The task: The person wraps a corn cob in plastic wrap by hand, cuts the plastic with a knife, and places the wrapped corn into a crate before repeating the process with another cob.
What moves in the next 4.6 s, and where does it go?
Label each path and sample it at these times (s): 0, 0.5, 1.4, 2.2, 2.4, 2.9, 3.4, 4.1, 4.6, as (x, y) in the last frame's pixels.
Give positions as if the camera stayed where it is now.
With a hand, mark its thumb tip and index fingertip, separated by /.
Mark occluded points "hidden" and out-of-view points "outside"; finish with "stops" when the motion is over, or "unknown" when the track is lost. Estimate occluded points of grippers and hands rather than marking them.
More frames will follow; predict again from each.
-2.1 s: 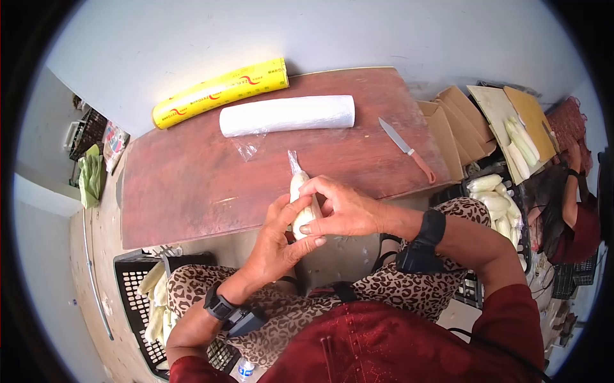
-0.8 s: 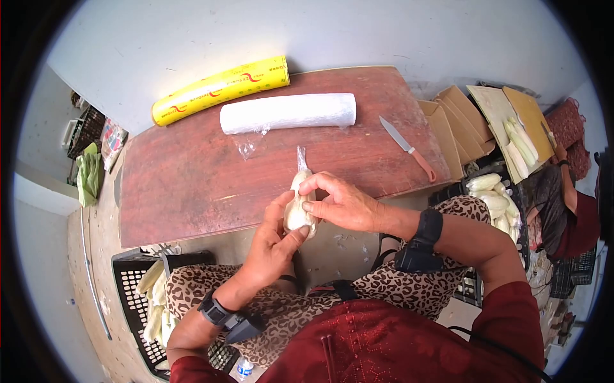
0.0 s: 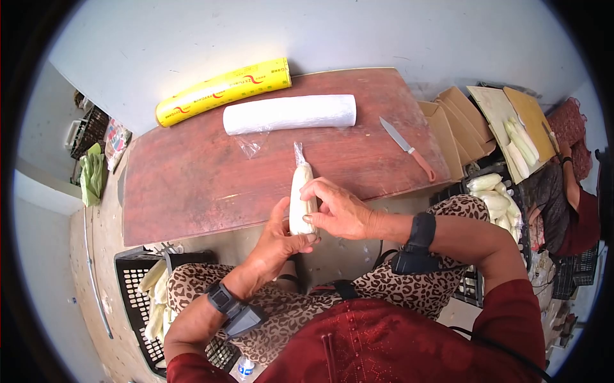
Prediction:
plastic-wrapped corn cob: (302, 201) (301, 202) (322, 209) (318, 213) (318, 213) (314, 208) (317, 200) (328, 210) (319, 211)
left hand: (314, 234)/(296, 197) (315, 235)/(297, 196) (319, 256)/(306, 195) (311, 265)/(310, 202) (309, 263)/(313, 203) (299, 260)/(312, 206) (319, 253)/(315, 201) (310, 214)/(330, 209) (294, 191)/(325, 202)
right hand: (312, 216)/(306, 197) (314, 222)/(307, 207) (344, 143)/(349, 145) (377, 172)/(355, 150) (369, 174)/(348, 157) (369, 144)/(373, 147) (357, 128)/(358, 140) stops

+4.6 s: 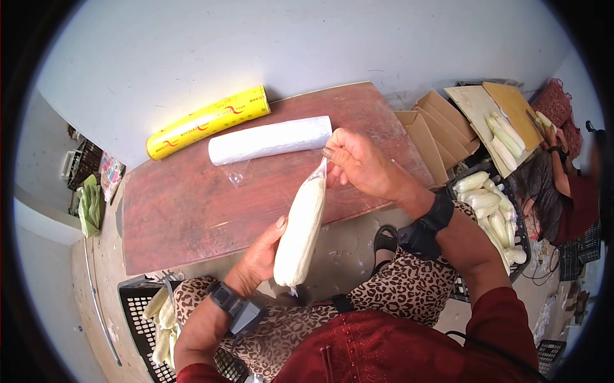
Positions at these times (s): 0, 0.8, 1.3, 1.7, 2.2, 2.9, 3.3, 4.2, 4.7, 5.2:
plastic-wrapped corn cob: (299, 233) (304, 233) (305, 231) (307, 238) (299, 221) (315, 233) (308, 226) (314, 225) (304, 218) (304, 205)
left hand: (276, 216)/(307, 223) (297, 233)/(311, 219) (289, 222)/(300, 216) (306, 237)/(310, 222) (308, 231)/(305, 206) (308, 226)/(318, 208) (318, 220)/(318, 194) (297, 204)/(314, 195) (321, 217)/(310, 198) (321, 228)/(299, 204)
right hand: (324, 149)/(328, 160) (320, 155)/(324, 164) (316, 156)/(321, 168) (312, 164)/(318, 171) (313, 158)/(318, 169) (302, 164)/(306, 174) (314, 152)/(319, 160) (310, 150)/(316, 159) (312, 147)/(319, 156) (307, 151)/(320, 152)

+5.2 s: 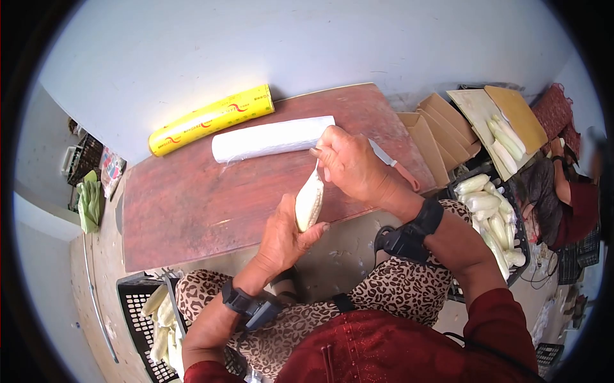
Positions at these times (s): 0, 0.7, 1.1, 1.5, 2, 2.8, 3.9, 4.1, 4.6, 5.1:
plastic-wrapped corn cob: (309, 203) (314, 216) (308, 212) (327, 218) (345, 199) (320, 219) (305, 228) (300, 229) (309, 257) (318, 272)
left hand: (325, 226)/(304, 202) (315, 215)/(314, 200) (326, 230)/(316, 199) (318, 218)/(320, 196) (307, 194)/(318, 180) (304, 187)/(328, 184) (305, 191)/(319, 192) (304, 191)/(317, 201) (309, 212)/(319, 219) (317, 234)/(324, 239)
right hand: (313, 149)/(326, 151) (324, 136)/(328, 144) (322, 137)/(323, 146) (319, 140)/(321, 149) (314, 152)/(316, 160) (316, 148)/(317, 159) (308, 158)/(315, 161) (303, 168)/(310, 171) (305, 191)/(315, 192) (314, 214)/(317, 211)

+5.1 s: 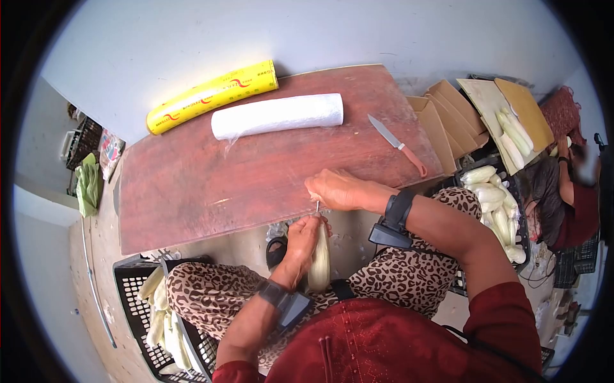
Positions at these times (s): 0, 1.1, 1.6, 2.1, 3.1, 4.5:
knife with a pink handle: (399, 146) (397, 145) (386, 162) (330, 205) (322, 212) (328, 204)
right hand: (317, 195)/(320, 192) (401, 151)/(410, 151) (392, 168)/(398, 165) (342, 213)/(343, 204) (339, 222)/(341, 214) (346, 214)/(345, 209)

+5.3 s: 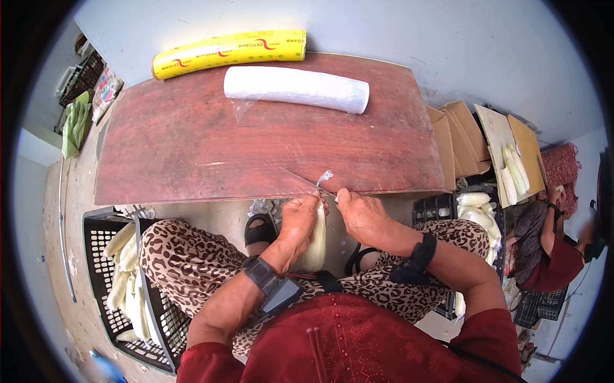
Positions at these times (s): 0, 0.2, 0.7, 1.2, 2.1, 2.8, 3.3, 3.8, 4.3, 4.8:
plastic-wrapped corn cob: (315, 237) (315, 238) (313, 242) (317, 250) (329, 245) (336, 241) (334, 237) (339, 227) (334, 229) (331, 229)
knife with a pink handle: (334, 196) (330, 195) (340, 202) (358, 185) (386, 152) stops
left hand: (317, 193)/(322, 202) (316, 193)/(324, 203) (316, 194)/(322, 205) (327, 207)/(331, 216) (332, 201)/(339, 213) (328, 189)/(342, 197) (314, 178)/(340, 194) (353, 220)/(355, 201) (344, 210)/(354, 200) (344, 208)/(353, 197)
right hand: (349, 212)/(348, 203) (345, 212)/(345, 203) (353, 216)/(353, 207) (363, 195)/(366, 188) (324, 212)/(315, 195) (338, 195)/(335, 196) (335, 191)/(339, 196) (349, 177)/(355, 178) (352, 177)/(352, 175) (348, 181)/(348, 178)

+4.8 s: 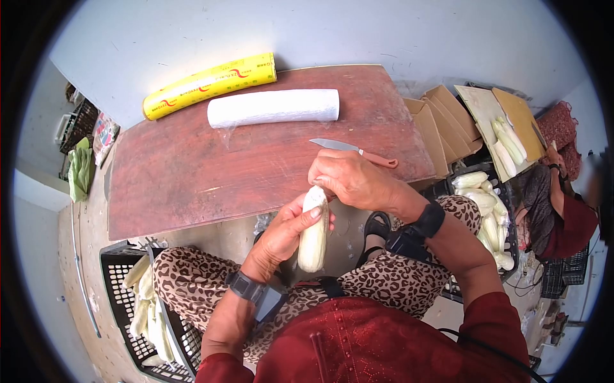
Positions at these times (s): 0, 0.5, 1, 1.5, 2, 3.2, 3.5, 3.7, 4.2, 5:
plastic-wrapped corn cob: (313, 230) (311, 225) (308, 219) (308, 228) (292, 211) (290, 175) (298, 179) (292, 181) (296, 182) (285, 180)
left hand: (319, 209)/(332, 198) (324, 210)/(327, 198) (319, 199)/(319, 189) (295, 189)/(309, 191) (260, 181)/(284, 183) (232, 180)/(246, 164) (255, 183)/(266, 175) (281, 210)/(267, 181) (278, 208)/(270, 176) (283, 216)/(277, 192)
right hand: (319, 184)/(319, 181) (316, 180)/(327, 177) (315, 181)/(322, 183) (318, 205)/(308, 195) (303, 247)/(311, 211) (326, 194)/(315, 160) (324, 188)/(315, 152) (316, 193)/(310, 163) (313, 197)/(306, 158) (341, 166)/(326, 135)

